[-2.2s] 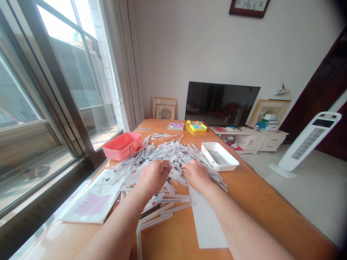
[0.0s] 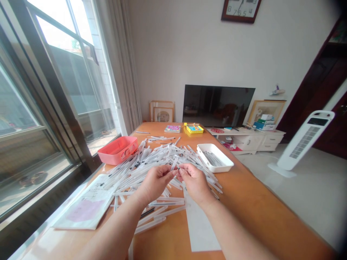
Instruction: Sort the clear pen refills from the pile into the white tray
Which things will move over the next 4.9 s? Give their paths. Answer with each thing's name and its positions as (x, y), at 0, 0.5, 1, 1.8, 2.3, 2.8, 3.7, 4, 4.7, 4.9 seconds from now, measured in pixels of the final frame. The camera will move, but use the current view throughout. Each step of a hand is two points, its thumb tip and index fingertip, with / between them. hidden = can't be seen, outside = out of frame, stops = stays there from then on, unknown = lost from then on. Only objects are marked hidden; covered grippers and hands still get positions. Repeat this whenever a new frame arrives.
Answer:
translucent pen barrel: (174, 166) (176, 168) (178, 171) (178, 173) (178, 174) (178, 175) (179, 175) (181, 175) (179, 173) (179, 172)
left hand: (178, 173)/(177, 180) (178, 175)/(172, 183) (175, 177)/(171, 184) (175, 178)/(171, 183) (175, 179)/(173, 183) (175, 180)/(172, 184) (175, 180)/(171, 185) (176, 180)/(174, 187) (174, 177)/(173, 183) (175, 177)/(173, 184)
right hand: (180, 169)/(178, 167) (183, 167)/(183, 167) (187, 167)/(186, 165) (185, 169)/(184, 168) (184, 170)/(186, 174) (185, 168)/(187, 175) (187, 167)/(186, 177) (186, 167)/(186, 175) (186, 166)/(183, 168) (186, 166)/(184, 170)

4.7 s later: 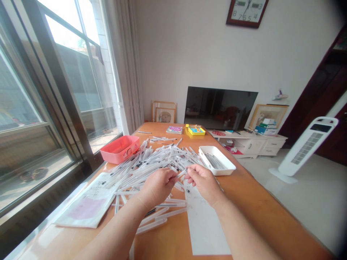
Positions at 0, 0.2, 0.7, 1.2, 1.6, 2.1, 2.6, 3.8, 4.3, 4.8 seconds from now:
translucent pen barrel: (182, 174) (182, 173) (182, 174) (182, 174) (178, 172) (167, 159) (158, 159) (165, 166) (167, 166) (167, 164)
left hand: (177, 178)/(176, 185) (177, 179)/(175, 185) (178, 178)/(177, 185) (177, 178)/(176, 181) (177, 175)/(174, 182) (170, 164)/(169, 170) (164, 158)/(161, 164) (168, 160)/(164, 165) (168, 160)/(164, 165) (170, 160)/(167, 165)
right hand: (189, 168)/(185, 170) (189, 168)/(186, 172) (190, 168)/(188, 174) (188, 169)/(189, 177) (189, 168)/(185, 172) (188, 181)/(184, 178) (188, 179)/(187, 178) (180, 175)/(178, 177) (181, 174)/(179, 176) (183, 173)/(182, 173)

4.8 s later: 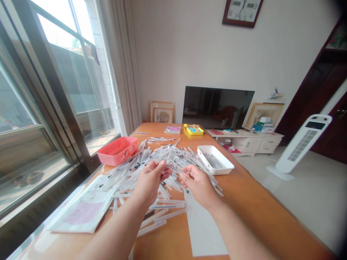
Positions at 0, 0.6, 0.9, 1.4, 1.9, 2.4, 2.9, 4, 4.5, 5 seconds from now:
translucent pen barrel: (166, 165) (164, 165) (158, 162) (151, 158) (151, 156) (152, 156) (156, 161) stops
clear pen refill: (178, 172) (204, 155) (223, 165) hidden hidden hidden hidden hidden hidden hidden
left hand: (168, 161)/(166, 166) (164, 161)/(163, 164) (159, 159)/(158, 162) (155, 158)/(153, 160) (153, 157)/(151, 160) (155, 158)/(153, 160) (160, 161)/(157, 163) (158, 159)/(158, 164) (159, 160)/(158, 166) (159, 160)/(158, 167)
right hand: (182, 174)/(181, 173) (209, 160)/(209, 161) (224, 164)/(223, 165) (221, 165)/(219, 166) (195, 173)/(193, 174) (180, 188)/(182, 187) (184, 180)/(186, 183) (199, 177)/(196, 178) (203, 191)/(202, 190) unknown

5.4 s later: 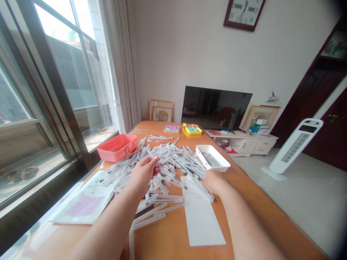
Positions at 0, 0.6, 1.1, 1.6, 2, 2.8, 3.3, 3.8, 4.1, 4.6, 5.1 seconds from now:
translucent pen barrel: (158, 158) (159, 159) (160, 161) (164, 161) (166, 162) (172, 165) (183, 171) (175, 166) (174, 165) (174, 166) (177, 167)
thin dark ink refill: hidden hidden (196, 164) (189, 162) (189, 161) (183, 164) hidden hidden hidden hidden hidden
small pen tip: hidden hidden hidden hidden hidden hidden hidden hidden hidden (186, 178) (188, 170)
left hand: (160, 157)/(158, 164) (162, 157)/(159, 165) (164, 160)/(161, 164) (164, 160)/(162, 158) (166, 161)/(164, 160) (173, 163)/(172, 162) (185, 175)/(186, 177) (177, 167)/(178, 173) (177, 167)/(176, 173) (177, 167)/(177, 173) (180, 170)/(180, 175)
right hand: (206, 185)/(206, 184) (203, 183)/(201, 181) (201, 165)/(200, 164) (198, 159)/(196, 161) (200, 158)/(198, 159) (191, 161)/(187, 161) (188, 164)/(184, 166) (190, 174)/(185, 172) (189, 175)/(186, 176) (189, 179)/(186, 178) (188, 170)/(187, 171)

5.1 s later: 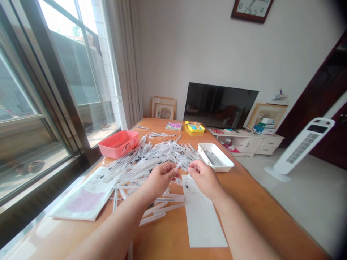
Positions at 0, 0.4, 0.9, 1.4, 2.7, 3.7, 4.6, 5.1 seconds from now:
translucent pen barrel: (178, 165) (183, 169) (184, 169) (184, 170) stops
left hand: (181, 168)/(181, 174) (184, 173)/(184, 179) (185, 175)/(185, 179) (185, 176)/(185, 180) (183, 178)/(182, 183) (184, 176)/(182, 181) (184, 173)/(183, 182) (185, 177)/(181, 181)
right hand: (189, 168)/(188, 169) (195, 165)/(192, 162) (191, 167)/(189, 165) (191, 168)/(189, 165) (191, 165)/(196, 177) (189, 165)/(193, 176) stops

